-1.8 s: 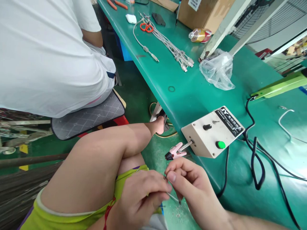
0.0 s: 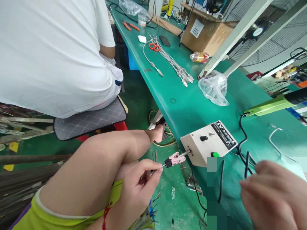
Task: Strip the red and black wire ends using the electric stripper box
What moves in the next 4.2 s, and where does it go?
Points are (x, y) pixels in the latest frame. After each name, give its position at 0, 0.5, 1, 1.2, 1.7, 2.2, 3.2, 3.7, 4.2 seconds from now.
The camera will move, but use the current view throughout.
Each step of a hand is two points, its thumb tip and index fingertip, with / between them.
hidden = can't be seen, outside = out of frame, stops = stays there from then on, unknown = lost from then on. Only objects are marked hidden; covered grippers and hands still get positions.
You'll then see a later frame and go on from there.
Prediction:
grey multi-core cable: (153, 170) (153, 171) (149, 176) (155, 188) (164, 191) (149, 175) (153, 173) (152, 172) (150, 178)
left hand: (156, 169)/(161, 172) (155, 170)/(159, 173) (153, 176)/(156, 178) (156, 187)/(160, 190) (166, 202)/(173, 200) (153, 174)/(160, 177) (157, 168)/(161, 172) (156, 170)/(160, 175) (155, 177)/(159, 180)

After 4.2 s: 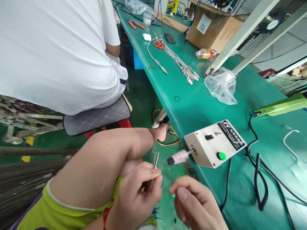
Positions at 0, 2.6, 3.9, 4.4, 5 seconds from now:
grey multi-core cable: (153, 175) (154, 178) (58, 182) hidden hidden
left hand: (157, 174)/(161, 178) (158, 178)/(162, 182) (138, 140)/(164, 147) unknown
right hand: (181, 186)/(170, 197) (176, 198)/(171, 194) (70, 191)/(64, 199) outside (159, 196)/(154, 202)

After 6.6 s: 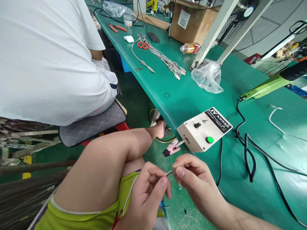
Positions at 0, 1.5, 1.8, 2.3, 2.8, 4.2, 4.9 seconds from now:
grey multi-core cable: (157, 181) (166, 184) (170, 185) (166, 181) (160, 178) (165, 181) (157, 174)
left hand: (163, 175)/(163, 182) (173, 181)/(171, 189) (175, 181)/(173, 190) (169, 179)/(167, 185) (161, 174)/(161, 181) (169, 180)/(166, 186) (162, 169)/(157, 177)
right hand: (175, 166)/(174, 169) (175, 169)/(181, 183) (181, 157)/(185, 182) (171, 169)/(174, 181) (171, 177)/(166, 171) (173, 178)/(179, 176) (165, 167)/(169, 169)

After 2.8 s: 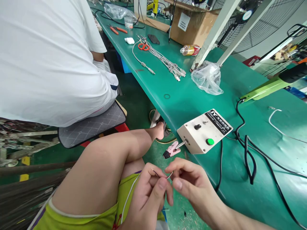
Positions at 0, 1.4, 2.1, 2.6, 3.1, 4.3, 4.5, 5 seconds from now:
grey multi-core cable: (160, 180) (166, 183) (157, 176) (162, 178) (164, 179) (162, 178) (161, 176) (152, 171)
left hand: (161, 177)/(162, 184) (170, 183)/(167, 188) (162, 171)/(157, 179) (165, 175)/(163, 185) (169, 178)/(166, 187) (164, 175)/(162, 184) (163, 174)/(159, 182) (162, 164)/(152, 173)
right hand: (172, 180)/(167, 174) (174, 180)/(180, 179) (166, 169)/(169, 172) (168, 177)/(170, 176) (172, 179)/(177, 175) (167, 178)/(169, 174) (163, 178)/(167, 174) (172, 152)/(167, 165)

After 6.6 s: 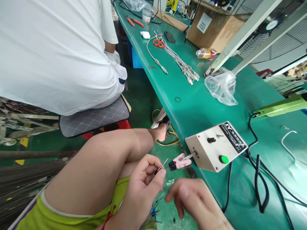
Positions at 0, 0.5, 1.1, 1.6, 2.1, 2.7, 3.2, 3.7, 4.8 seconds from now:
grey multi-core cable: (156, 172) (153, 173) (158, 194) (155, 180) (154, 172) (157, 175) (156, 176) (153, 187) (165, 197)
left hand: (172, 168)/(159, 171) (165, 166)/(157, 172) (164, 189)/(162, 196) (169, 176)/(156, 180) (167, 168)/(155, 174) (168, 169)/(156, 177) (166, 169)/(156, 177) (158, 181)/(151, 188) (187, 198)/(175, 198)

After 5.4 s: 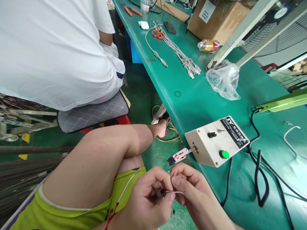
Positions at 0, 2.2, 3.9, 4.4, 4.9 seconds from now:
grey multi-core cable: (162, 192) (150, 186) (151, 172) (152, 170) (148, 186)
left hand: (178, 192)/(166, 196) (157, 178)/(156, 186) (157, 166)/(159, 170) (160, 166)/(158, 172) (158, 180)/(156, 187)
right hand: (173, 171)/(170, 181) (179, 191)/(173, 191) unknown

